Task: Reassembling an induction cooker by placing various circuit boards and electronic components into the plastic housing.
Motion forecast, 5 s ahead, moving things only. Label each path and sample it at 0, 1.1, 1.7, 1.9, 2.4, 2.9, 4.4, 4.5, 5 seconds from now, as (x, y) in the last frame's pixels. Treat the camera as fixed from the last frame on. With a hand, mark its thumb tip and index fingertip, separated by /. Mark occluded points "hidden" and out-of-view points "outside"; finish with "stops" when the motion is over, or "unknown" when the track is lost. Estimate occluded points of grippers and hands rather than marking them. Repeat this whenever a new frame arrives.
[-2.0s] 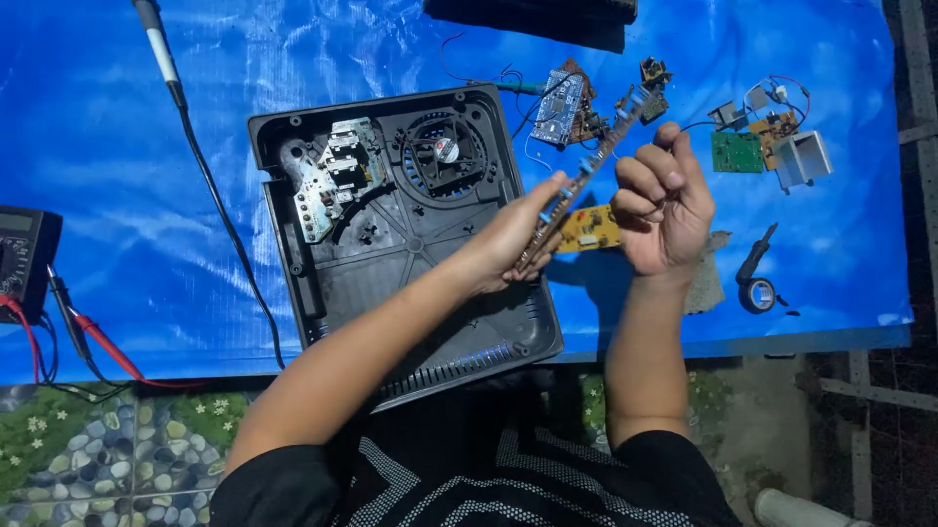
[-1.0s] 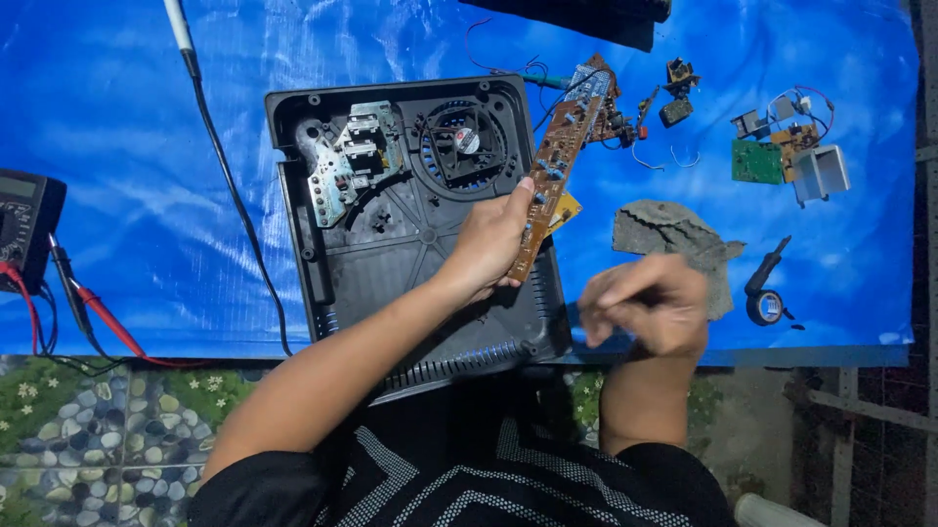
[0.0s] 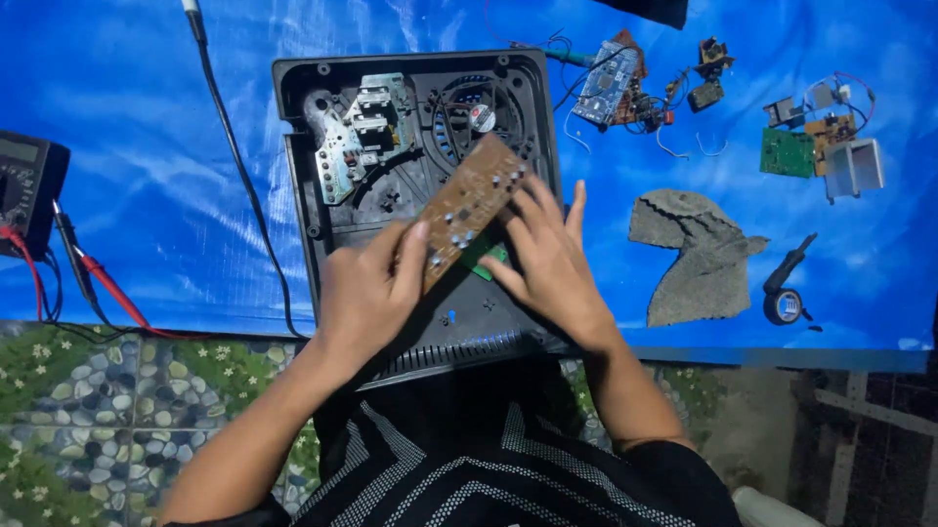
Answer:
long brown circuit board: (469, 205) (457, 258) (417, 238) stops
small yellow circuit board: (488, 259) (619, 164) stops
left hand: (422, 227)/(423, 257) (430, 270)/(404, 268) (270, 245)/(260, 217) (276, 247)/(275, 224) (297, 249)/(302, 235) (302, 247)/(309, 239) stops
right hand: (482, 256)/(494, 210) (502, 263)/(499, 210) (465, 248)/(444, 214) (465, 246)/(446, 212) (469, 251)/(448, 218) (470, 252)/(460, 225) (481, 251)/(473, 212) (497, 247)/(494, 205) (493, 250)/(490, 215)

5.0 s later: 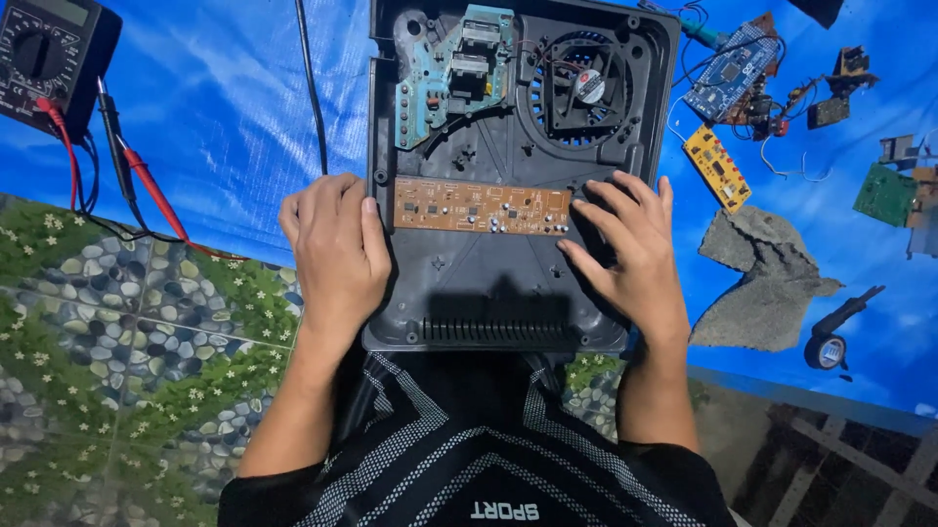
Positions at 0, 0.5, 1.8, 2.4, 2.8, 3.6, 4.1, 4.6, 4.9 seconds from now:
right hand: (561, 237)/(572, 200) (562, 230)/(568, 201) (539, 232)/(540, 196) (539, 231)/(542, 200) (537, 231)/(541, 199) (539, 229)/(541, 189) (590, 236)/(610, 193) (648, 226)/(663, 195) (691, 201)/(725, 169)

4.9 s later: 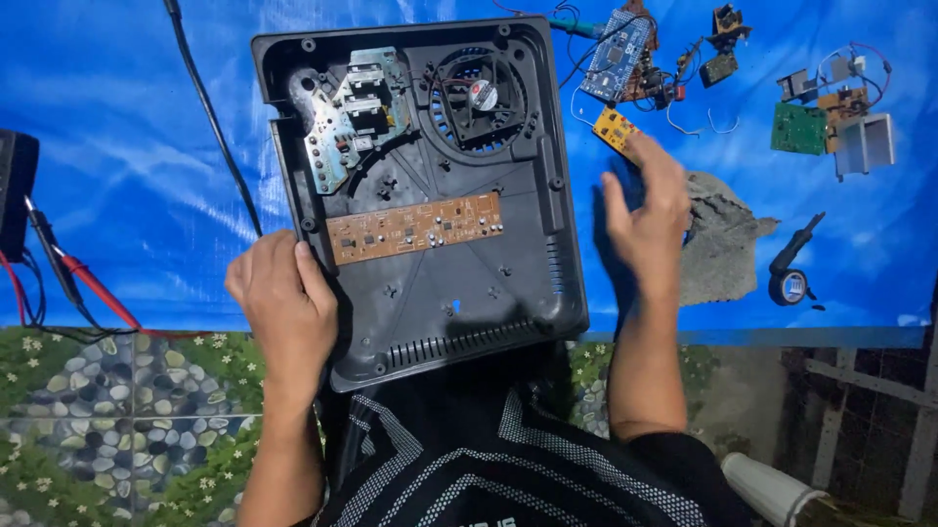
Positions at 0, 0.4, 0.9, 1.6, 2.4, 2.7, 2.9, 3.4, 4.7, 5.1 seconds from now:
small yellow circuit board: (624, 139) (613, 145) (620, 143) (446, 266) (435, 266) (436, 266) (435, 266) (436, 266) (439, 261) (443, 261)
right hand: (606, 177)/(624, 142) (622, 173)/(633, 137) (621, 170)/(630, 143) (462, 281)/(451, 258) (446, 276)/(439, 260) (446, 274)/(439, 258) (446, 274)/(439, 256) (491, 264)/(488, 233) (473, 266)/(463, 242) (476, 266)/(469, 241)

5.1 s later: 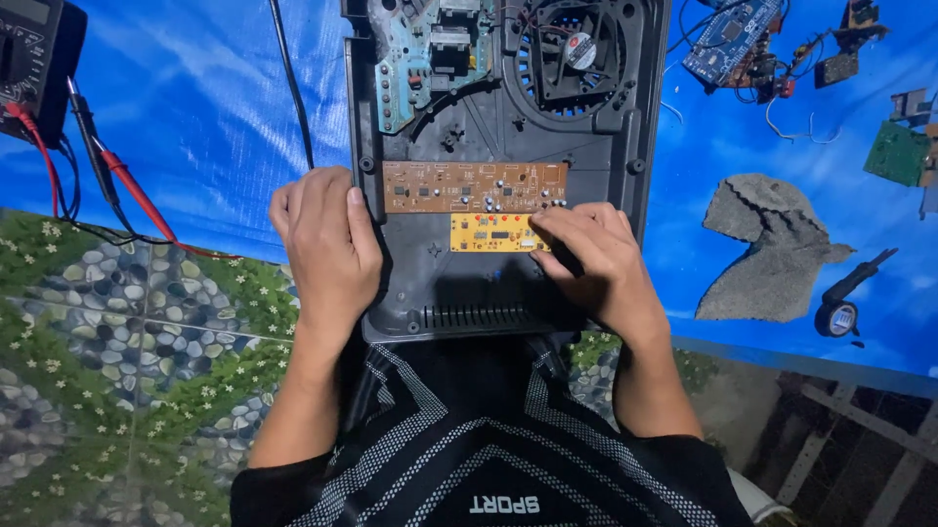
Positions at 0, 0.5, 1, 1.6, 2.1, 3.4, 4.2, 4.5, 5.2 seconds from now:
right hand: (532, 245)/(533, 218) (536, 248)/(535, 218) (535, 250)/(536, 218) (540, 251)/(543, 223) (543, 252)/(542, 215) (537, 249)/(538, 217) (545, 250)/(556, 214) (557, 235)/(571, 204) (544, 242)/(558, 217)

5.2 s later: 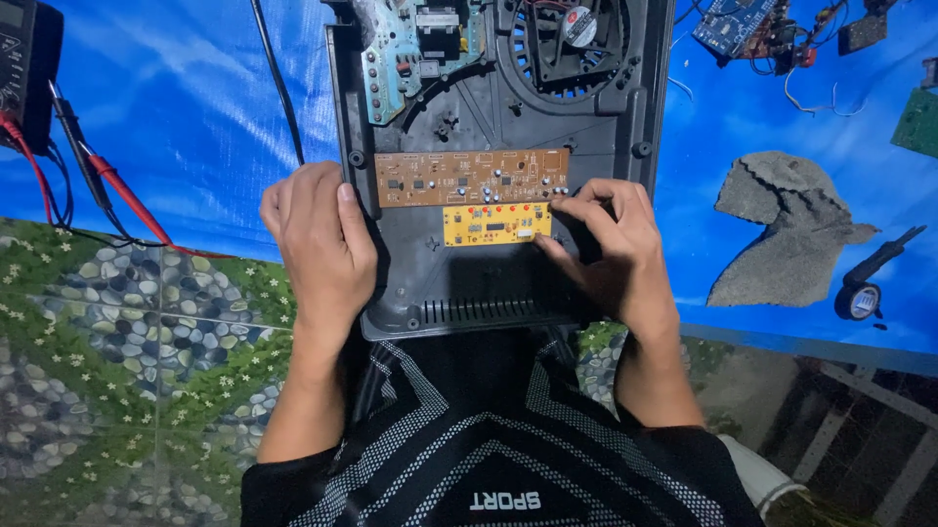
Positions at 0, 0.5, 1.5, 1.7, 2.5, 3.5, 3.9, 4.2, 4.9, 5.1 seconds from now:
blue circuit board: (733, 19) (733, 19) (733, 19) (733, 19) outside (610, 210) (601, 215) (601, 214) (597, 219) (595, 218)
right hand: (542, 229)/(555, 202) (537, 230)/(549, 207) (542, 229)/(548, 231) (537, 230)/(543, 230) (709, 44)/(743, 43) (622, 234)/(633, 240) (606, 239)/(624, 238) (574, 245)/(592, 213) (564, 261)/(584, 186) (567, 265)/(583, 188)

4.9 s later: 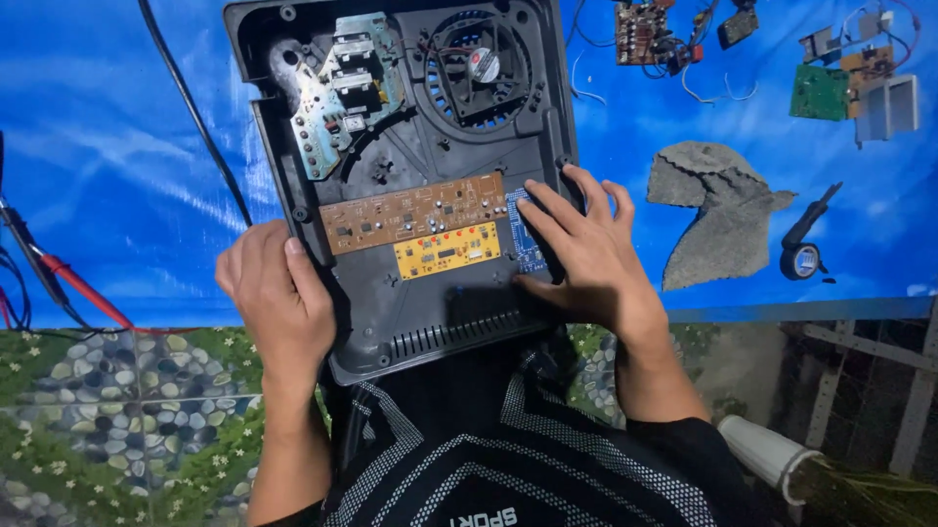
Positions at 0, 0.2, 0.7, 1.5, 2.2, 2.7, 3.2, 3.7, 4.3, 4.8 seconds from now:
blue circuit board: (529, 230) (528, 229) (529, 228) (530, 225) (530, 226) (517, 231) (521, 261) (364, 305) (517, 249) (526, 216)
right hand: (520, 273)/(521, 201) (524, 276)/(522, 202) (532, 281)/(524, 200) (534, 258)/(544, 210) (535, 257)/(544, 208) (540, 285)/(521, 193) (533, 301)/(540, 224) (386, 343)/(355, 278) (525, 278)/(515, 218) (537, 250)/(525, 192)

